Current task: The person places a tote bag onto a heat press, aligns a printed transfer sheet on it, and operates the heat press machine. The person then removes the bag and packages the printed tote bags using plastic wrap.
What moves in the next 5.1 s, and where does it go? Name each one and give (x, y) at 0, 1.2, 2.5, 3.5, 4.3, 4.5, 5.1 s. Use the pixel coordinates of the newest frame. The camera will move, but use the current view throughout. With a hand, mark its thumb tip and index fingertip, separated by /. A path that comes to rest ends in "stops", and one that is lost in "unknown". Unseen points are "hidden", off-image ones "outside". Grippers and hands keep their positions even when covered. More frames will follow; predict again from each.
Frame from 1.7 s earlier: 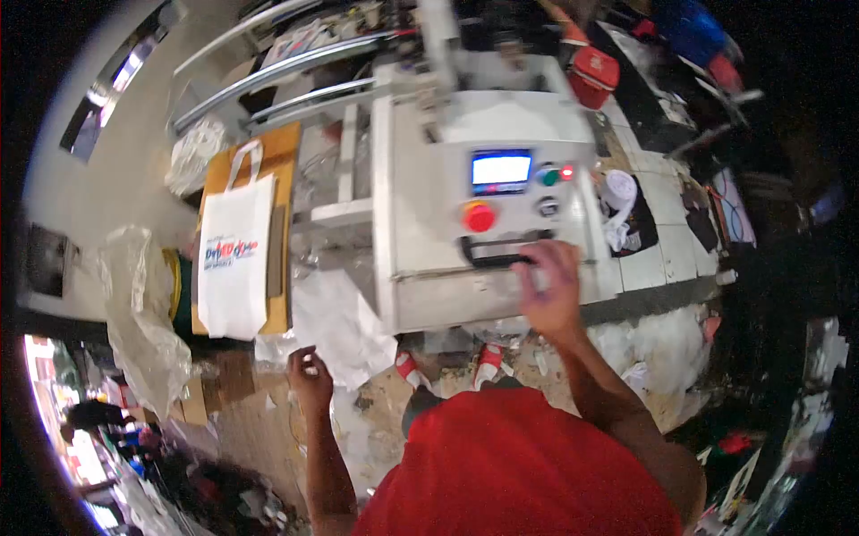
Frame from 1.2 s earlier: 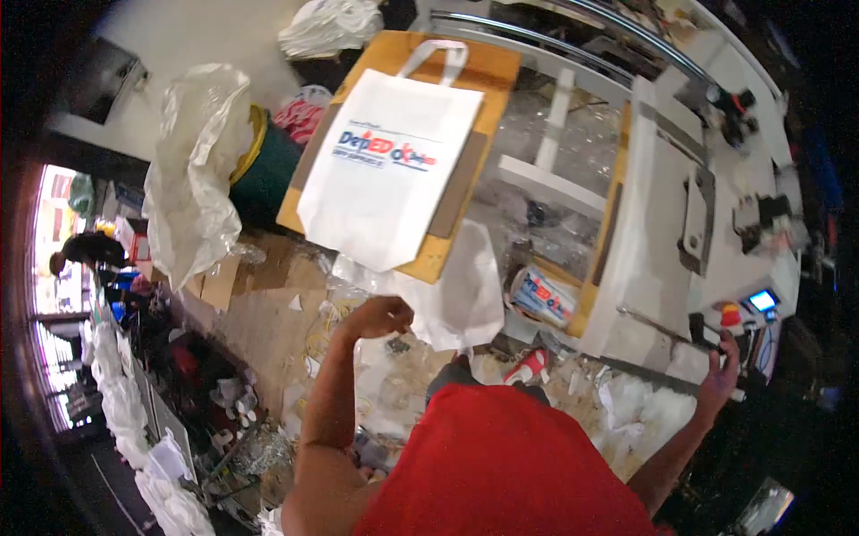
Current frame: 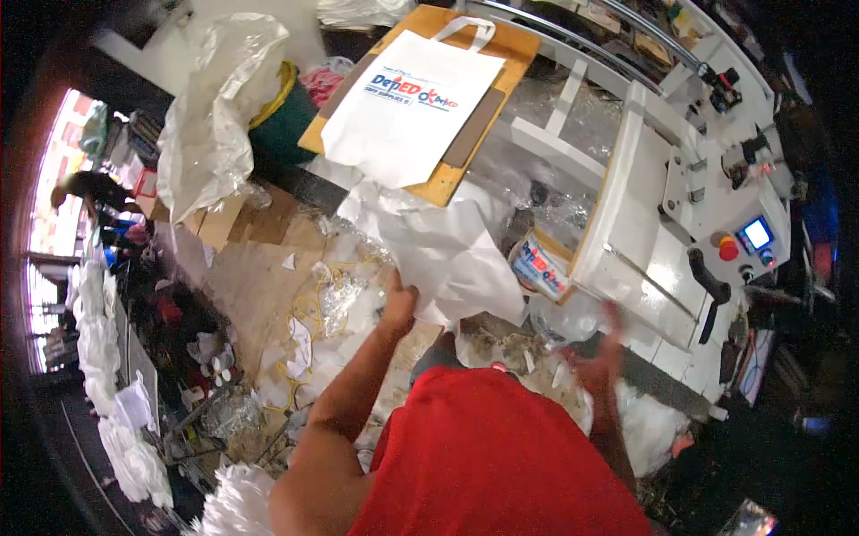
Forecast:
plain white tote bag: (446, 257) (376, 515) outside outside outside outside (350, 528)
left hand: (415, 285)/(413, 267) outside outside outside outside outside outside/(319, 533)
right hand: (558, 345)/(606, 303) (405, 489)/(390, 477) outside outside outside/(432, 530) outside (356, 517)/(362, 510)

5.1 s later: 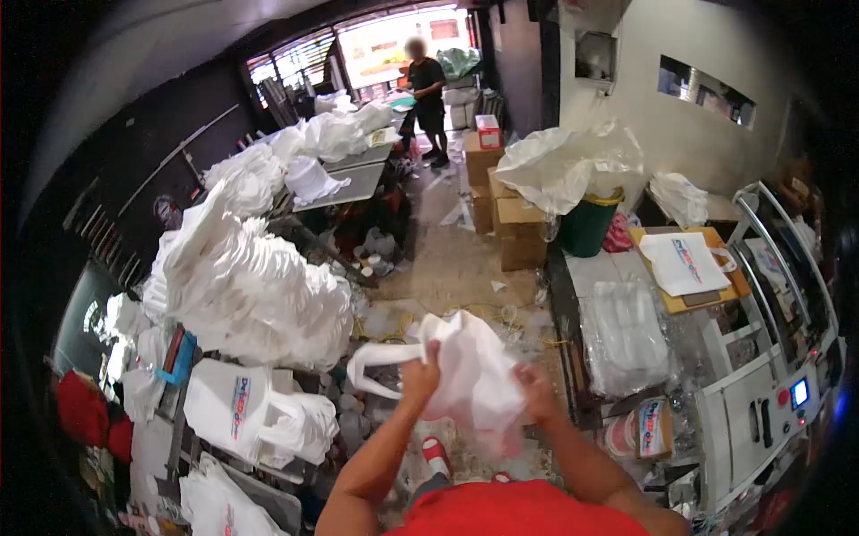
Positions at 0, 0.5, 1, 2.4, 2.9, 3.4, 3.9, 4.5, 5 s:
plain white tote bag: (472, 375) (479, 329) (508, 322) (613, 260) (547, 241) (504, 173) (479, 210) (489, 255) (500, 251)
left hand: (438, 337)/(435, 352) (443, 326)/(448, 329) (454, 293)/(446, 311) (587, 226)/(577, 241) (525, 161)/(521, 192) (450, 139)/(445, 156) (433, 207)/(427, 213) (444, 242)/(447, 252) (452, 233)/(444, 245)
right hand: (513, 366)/(511, 372) (541, 278)/(538, 289) (566, 255)/(569, 265) (662, 221)/(652, 229) (592, 211)/(586, 220) (568, 133)/(563, 137) (530, 211)/(531, 209) (541, 256)/(545, 256) (547, 248)/(549, 252)

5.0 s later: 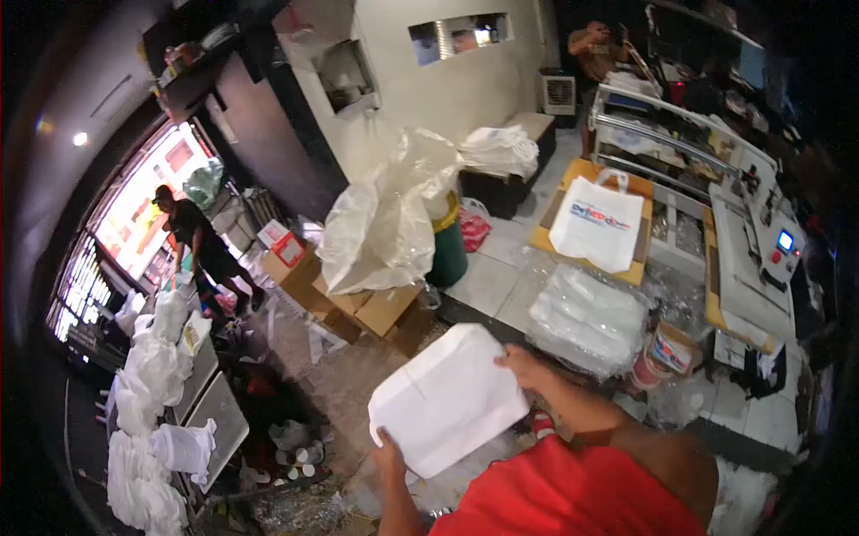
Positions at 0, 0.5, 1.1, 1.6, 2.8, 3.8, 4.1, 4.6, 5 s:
plain white tote bag: (448, 399) (426, 385) (500, 312) (546, 259) (608, 190) (598, 218) stops
left hand: (382, 429)/(384, 440) (361, 404)/(372, 416) (383, 326)/(384, 325) (501, 209)/(497, 205) (575, 177)/(573, 166) (595, 244)/(597, 220) (594, 245)/(597, 221) unknown
right hand: (492, 352)/(492, 351) (443, 385)/(440, 395) (585, 263)/(576, 268) (610, 245)/(576, 240) (637, 190)/(638, 197) (601, 201)/(607, 201) (621, 153)/(629, 155) (599, 219)/(595, 208) (599, 216)/(596, 205)

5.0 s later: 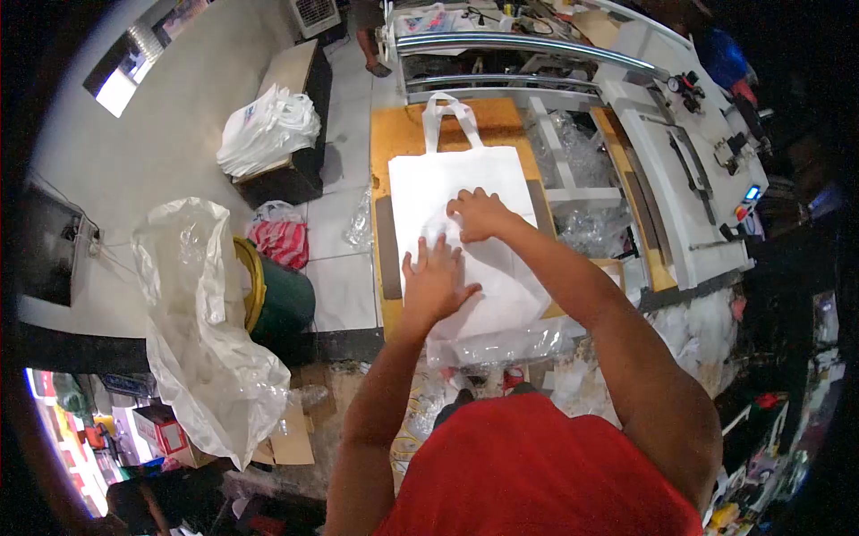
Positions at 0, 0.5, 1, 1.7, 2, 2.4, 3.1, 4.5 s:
plain white tote bag: (468, 234) (468, 240) (465, 240) (452, 250) (454, 254) (455, 242) (467, 235) (489, 331)
left hand: (478, 286)/(457, 244) (391, 283)/(383, 282) (414, 290)/(403, 292) (409, 225)/(431, 223) (422, 257)/(421, 235) (421, 233)/(429, 233) (413, 230)/(396, 224) outside
right hand: (470, 233)/(454, 209) (479, 208)/(468, 201) (461, 232)/(453, 224) (457, 225)/(450, 214) (464, 227)/(455, 216) (465, 234)/(459, 222) (508, 210)/(506, 199) (529, 400)/(529, 396)

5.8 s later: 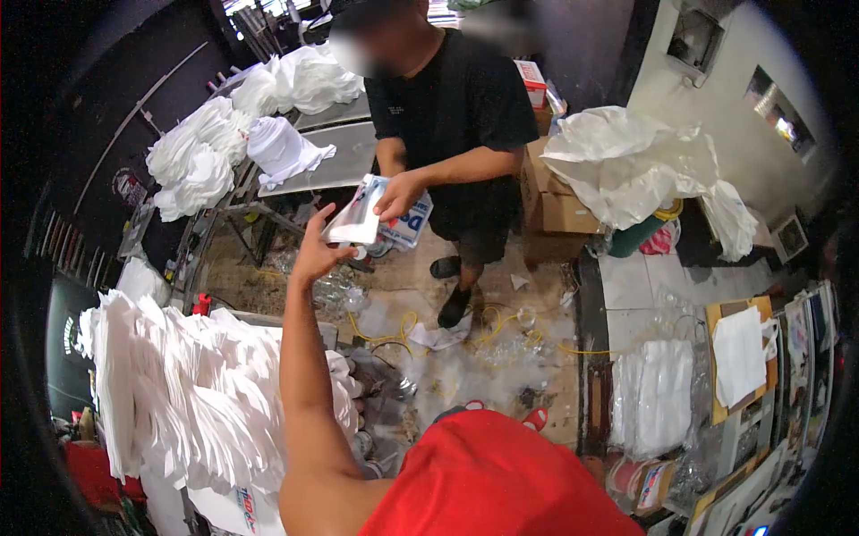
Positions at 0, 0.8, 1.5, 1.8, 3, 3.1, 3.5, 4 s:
stack of printed transfer sheets: (357, 214) (364, 219) (337, 313) (422, 391) (660, 500) (666, 496) (668, 484) (668, 484)
left hand: (355, 248)/(334, 204) (331, 246)/(342, 216) (302, 319)/(304, 289) (400, 381)/(402, 350) (543, 399)/(539, 396) (534, 387)/(532, 384) (577, 380)/(574, 376) (691, 339)/(687, 333)
right hand: (581, 449)/(583, 452) (577, 455)/(580, 455) (576, 410)/(578, 409) (547, 400)/(564, 359) (665, 501)/(664, 504) (672, 501)/(670, 503) (611, 500)/(601, 499) (729, 439)/(729, 442)

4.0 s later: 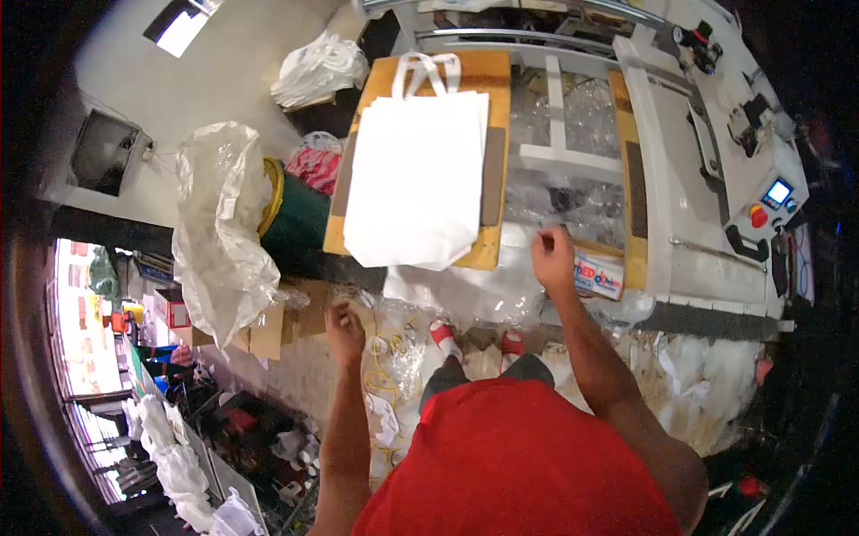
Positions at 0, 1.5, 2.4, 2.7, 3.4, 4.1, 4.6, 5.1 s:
left hand: (351, 305)/(347, 302) (340, 237)/(342, 232) (337, 196)/(342, 202) (356, 160)/(358, 158) (364, 152)/(369, 153) (365, 157)/(369, 155) (362, 149)/(353, 150) (357, 145)/(356, 145)
right hand: (537, 232)/(544, 229) (400, 173)/(402, 156) (399, 169)/(391, 155) (400, 170)/(391, 155) (482, 151)/(495, 153) (474, 145)/(486, 142) (484, 147)/(496, 146) (473, 144)/(481, 143)

